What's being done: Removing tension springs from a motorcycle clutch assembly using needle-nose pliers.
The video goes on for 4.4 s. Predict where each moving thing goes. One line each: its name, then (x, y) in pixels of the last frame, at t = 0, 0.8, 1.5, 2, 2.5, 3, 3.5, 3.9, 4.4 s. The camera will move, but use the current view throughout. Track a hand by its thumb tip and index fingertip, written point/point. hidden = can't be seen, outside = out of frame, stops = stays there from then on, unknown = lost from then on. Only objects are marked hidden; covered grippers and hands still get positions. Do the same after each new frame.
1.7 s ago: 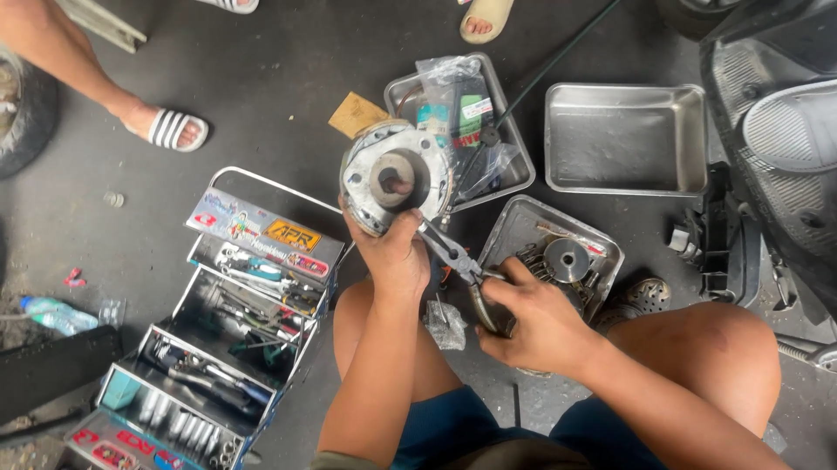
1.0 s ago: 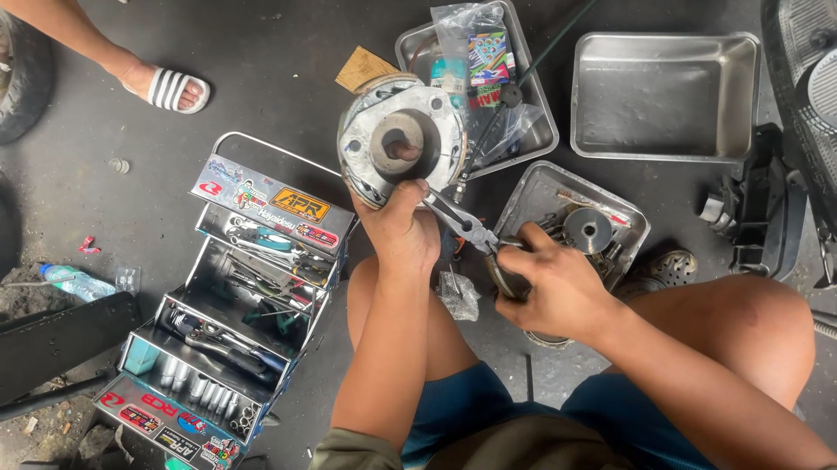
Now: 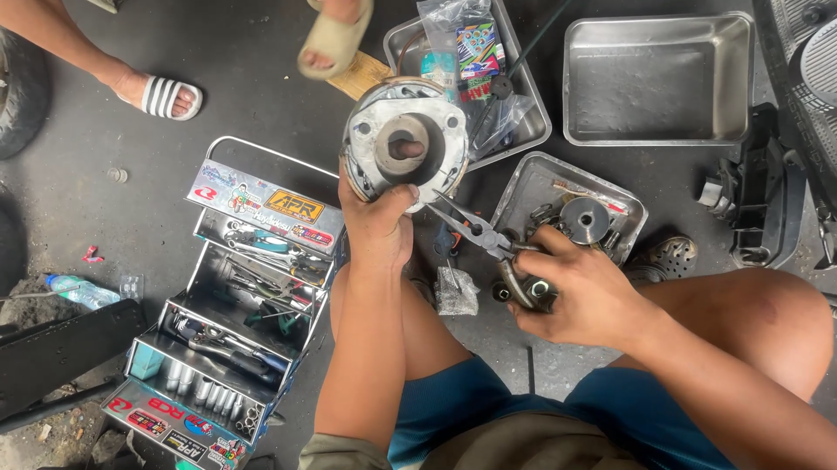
round metal clutch assembly: (405, 144) (439, 165) (456, 172) (458, 169) (456, 172) (461, 178) (467, 177) (467, 179) (465, 194)
needle-nose pliers: (497, 245) (493, 249) (500, 251) (499, 254) (502, 255) (506, 254) (518, 261) (517, 256) (525, 265)
left hand: (420, 188)/(376, 142) (430, 207)/(420, 164) (443, 211)/(440, 181) (445, 210)/(438, 179) (451, 213)/(440, 182) (453, 212)/(444, 182) (462, 201)/(455, 167) (451, 211)/(450, 176) (453, 216)/(452, 185)
right hand: (525, 314)/(524, 280) (525, 299)/(525, 275) (536, 303)/(532, 277) (531, 314)/(527, 281) (528, 302)/(528, 277) (543, 301)/(530, 274) (551, 317)/(547, 293) (553, 318)/(553, 294) (566, 319)/(575, 304)

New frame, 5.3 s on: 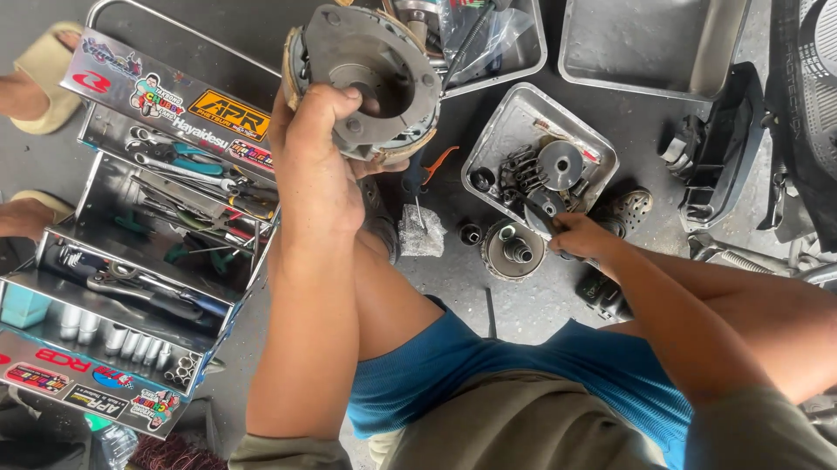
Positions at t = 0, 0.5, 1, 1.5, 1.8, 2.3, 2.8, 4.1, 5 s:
round metal clutch assembly: (365, 82) (393, 82) (485, 129) (530, 103) (508, 95) (437, 46) (452, 49) (414, 48) (392, 46)
needle-nose pliers: (547, 222) (564, 164) (587, 133) (575, 166) (568, 181) (590, 205) (580, 205) (489, 200) (550, 194)
left hand: (347, 98)/(344, 77) (333, 75)/(361, 79) (441, 112)/(462, 105) (487, 81)/(503, 113) (416, 93)/(469, 45) (338, 24)/outside (364, 26)/outside (362, 35)/outside (317, 27)/outside
right hand: (557, 250)/(554, 242) (552, 186)/(558, 180) (607, 130)/(542, 115) (582, 110)/(550, 131) (574, 112)/(550, 149) (680, 273)/(575, 256) (685, 251)/(601, 271) (531, 255)/(509, 238) (672, 245)/(590, 243)

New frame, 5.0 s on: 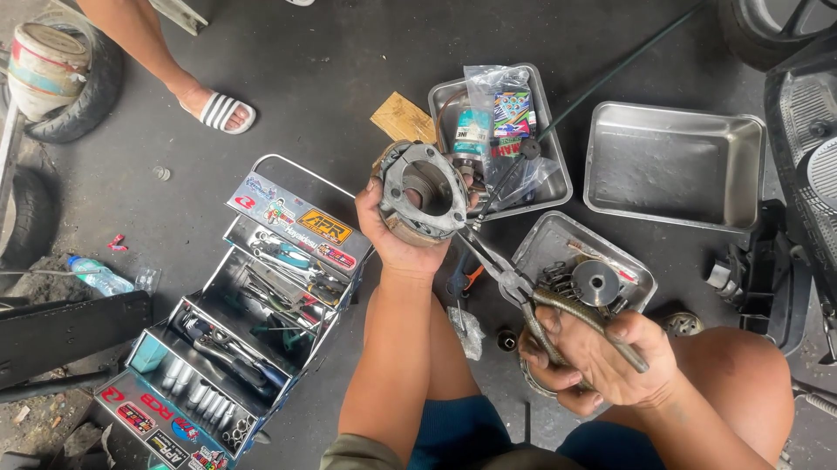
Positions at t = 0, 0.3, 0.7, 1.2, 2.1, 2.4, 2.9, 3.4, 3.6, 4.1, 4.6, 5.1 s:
needle-nose pliers: (523, 291) (520, 291) (509, 299) (509, 311) (495, 309) (492, 318) (493, 320) (507, 314) (509, 309) (506, 309) (507, 300) (500, 306)
left hand: (376, 184)/(434, 152) (383, 186)/(436, 155) (393, 197)/(421, 156) (385, 207)/(422, 161) (372, 206)/(402, 144) (386, 203)/(427, 161) (389, 207)/(418, 159) (380, 209)/(412, 146) (374, 206)/(406, 143) (383, 207)/(427, 151) (390, 202)/(420, 154) (382, 204)/(417, 152)
right hand: (614, 335)/(561, 333) (609, 330)/(555, 331) (597, 354)/(534, 341) (574, 377)/(521, 353) (563, 381)/(511, 346) (529, 384)/(520, 358) (522, 386)/(513, 363) (596, 381)/(541, 364) (598, 377)/(541, 357) (595, 373)/(541, 357) (594, 361)/(542, 344) (575, 364)/(514, 348)

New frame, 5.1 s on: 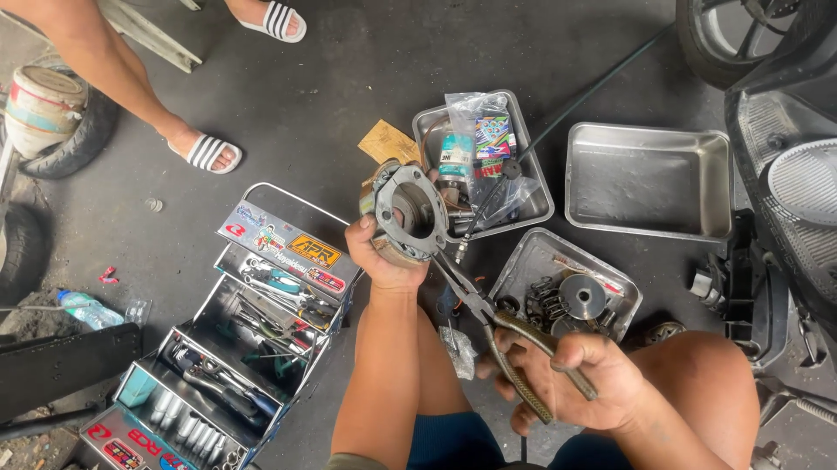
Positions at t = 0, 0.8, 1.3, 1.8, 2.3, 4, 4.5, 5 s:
round metal clutch assembly: (405, 213) (404, 217) (405, 216) (415, 220) (395, 226) hidden hidden (561, 285)
needle-nose pliers: (485, 311) (481, 317) (481, 321) (498, 306) (561, 349) hidden hidden hidden
left hand: (370, 217)/(401, 169) (377, 217)/(402, 177) (377, 220)/(393, 179) (369, 193)/(424, 190) (366, 208)/(371, 194) (307, 386)/(312, 390) (302, 399)/(305, 400) (280, 394)/(294, 404)
right hand: (558, 362)/(501, 351) (530, 378)/(506, 354) (519, 390)/(502, 362) (591, 363)/(526, 342) (576, 361)/(561, 326) unknown

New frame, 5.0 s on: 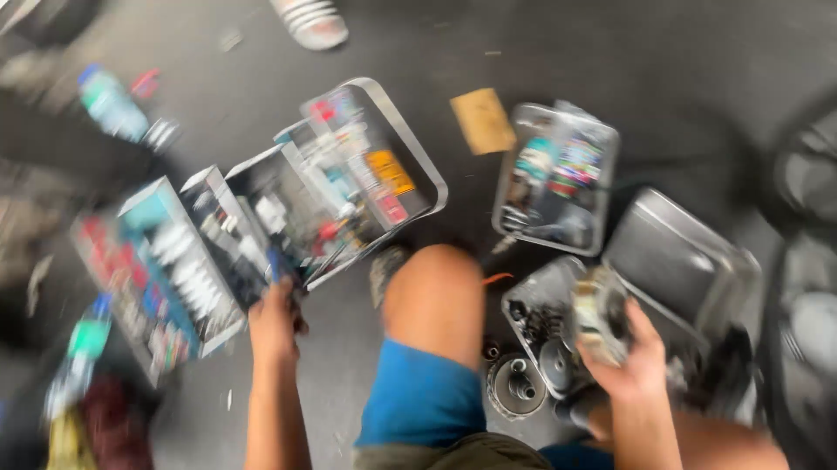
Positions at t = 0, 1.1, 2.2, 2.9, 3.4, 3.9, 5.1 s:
round metal clutch assembly: (600, 316) (665, 297) (628, 227) (611, 220) (623, 229) (604, 229) (482, 365)
long screwdriver with dark blue handle: (275, 264) (793, 307) (727, 414) (682, 390) (692, 421) (648, 409) (624, 452)
left hand: (291, 283)/(299, 299) (653, 289)/(650, 267) (592, 192)/(633, 183) (584, 203)/(616, 186) (593, 212)/(640, 187) (577, 216)/(618, 189) (489, 341)/(498, 352)
right hand: (629, 305)/(605, 293) (736, 296)/(692, 277) (656, 463)/(662, 423) (620, 445)/(633, 399) (658, 443)/(589, 416) (607, 418)/(564, 392) outside/(576, 462)

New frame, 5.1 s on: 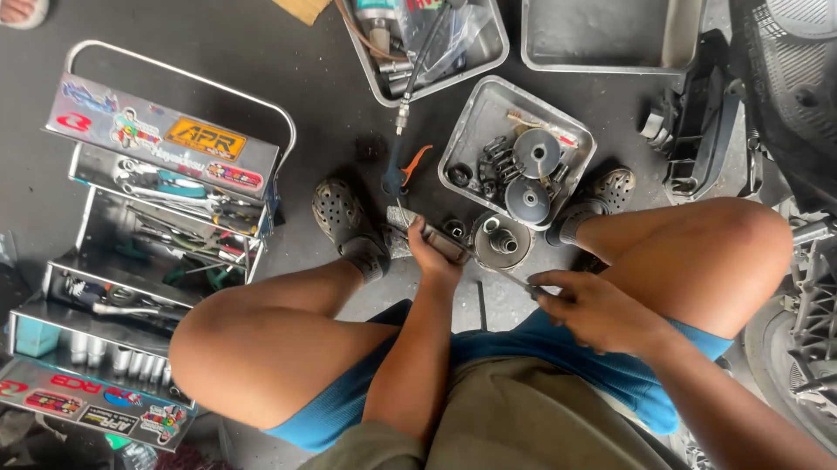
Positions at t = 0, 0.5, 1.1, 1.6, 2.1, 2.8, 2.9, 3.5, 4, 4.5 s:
round metal clutch assembly: (429, 238) (412, 242) (407, 248) (408, 241) (406, 240) (407, 203) (421, 215) (402, 222) (393, 219) (389, 216)
long screwdriver with dark blue handle: (531, 289) (474, 269) (463, 275) (458, 277) (458, 279) (496, 190) (483, 181) (480, 236) (496, 294) (484, 291)
left hand: (420, 214)/(440, 214) (389, 221)/(405, 234) (384, 231)/(395, 250) (395, 219)/(399, 243) (404, 219)/(396, 243) (365, 207)/(386, 179) (368, 212)/(395, 170) (361, 217)/(383, 197) (360, 203)/(378, 193) (367, 198)/(389, 196)
right hand: (543, 297)/(532, 285) (475, 271)/(468, 269) (465, 274)/(457, 275) (462, 278)/(456, 277) (460, 280)/(457, 280) (473, 220)/(491, 208) (471, 208)/(477, 203) (476, 258)/(480, 243) (506, 303)/(490, 286) (493, 302)/(479, 285)

